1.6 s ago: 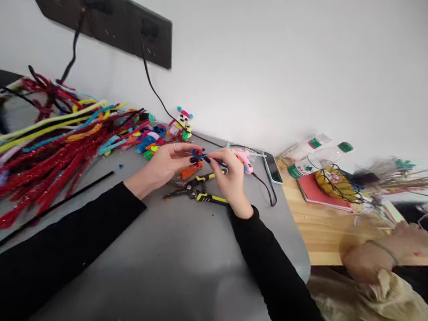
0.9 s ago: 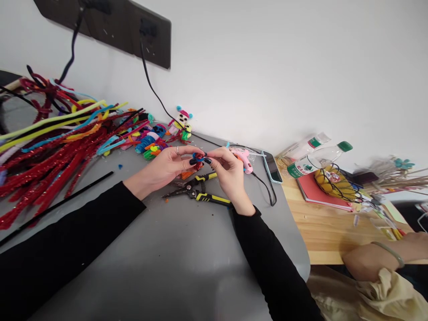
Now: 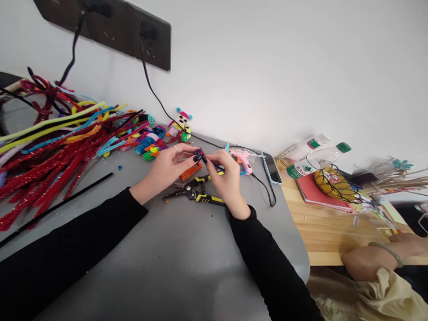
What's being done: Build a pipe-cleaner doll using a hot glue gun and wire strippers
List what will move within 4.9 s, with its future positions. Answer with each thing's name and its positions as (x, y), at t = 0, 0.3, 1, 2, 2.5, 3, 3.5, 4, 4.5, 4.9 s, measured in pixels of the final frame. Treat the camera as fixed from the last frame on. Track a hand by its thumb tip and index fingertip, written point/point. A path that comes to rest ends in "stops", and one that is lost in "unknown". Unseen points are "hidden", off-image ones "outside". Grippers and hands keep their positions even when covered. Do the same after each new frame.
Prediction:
left hand: (204, 157)/(199, 153) (203, 157)/(197, 155) (204, 161)/(201, 155) (199, 157)/(203, 155) (199, 156)/(207, 156) (198, 157)/(205, 153) (201, 155)/(200, 153) stops

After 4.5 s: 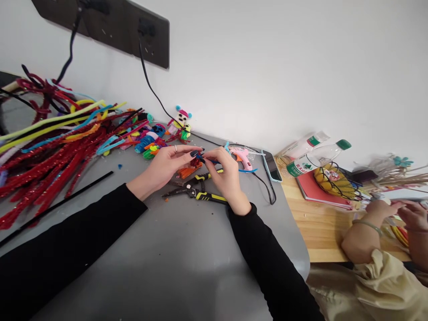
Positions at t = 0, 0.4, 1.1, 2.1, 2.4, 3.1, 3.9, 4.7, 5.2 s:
left hand: (200, 154)/(201, 150) (199, 153)/(199, 149) (198, 160)/(200, 156) (199, 153)/(194, 150) (197, 148)/(195, 148) (202, 154)/(196, 159) (200, 153)/(200, 154) (200, 154)/(199, 148) (199, 151)/(196, 151)

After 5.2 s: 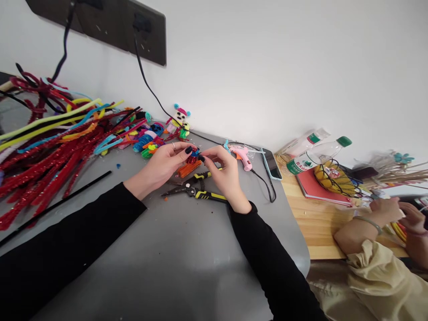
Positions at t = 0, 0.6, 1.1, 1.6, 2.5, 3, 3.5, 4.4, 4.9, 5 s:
left hand: (197, 149)/(195, 149) (198, 150)/(197, 158) (201, 154)/(200, 153) (196, 149)/(198, 147) (195, 158)/(200, 149) (197, 155)/(189, 150) stops

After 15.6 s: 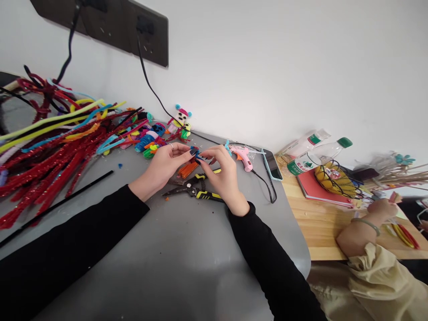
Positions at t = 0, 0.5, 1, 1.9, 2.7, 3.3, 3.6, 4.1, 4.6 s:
small blue and red pipe-cleaner piece: (195, 152) (195, 152) (194, 151) (194, 152) (195, 153) (190, 150) (185, 146) (181, 143) (189, 148)
left hand: (201, 152)/(190, 151) (202, 153)/(190, 152) (200, 151)/(189, 152) (202, 151)/(189, 153) (202, 151)/(189, 153) (197, 148)/(186, 151) (188, 143)/(179, 146) (185, 139)/(175, 143) (193, 145)/(184, 148)
right hand: (200, 159)/(200, 158) (201, 159)/(199, 163) (200, 158)/(199, 159) (202, 158)/(199, 162) (201, 158)/(198, 161) (204, 158)/(201, 161) (217, 147)/(215, 146) (221, 153)/(218, 149) (201, 154)/(201, 153)

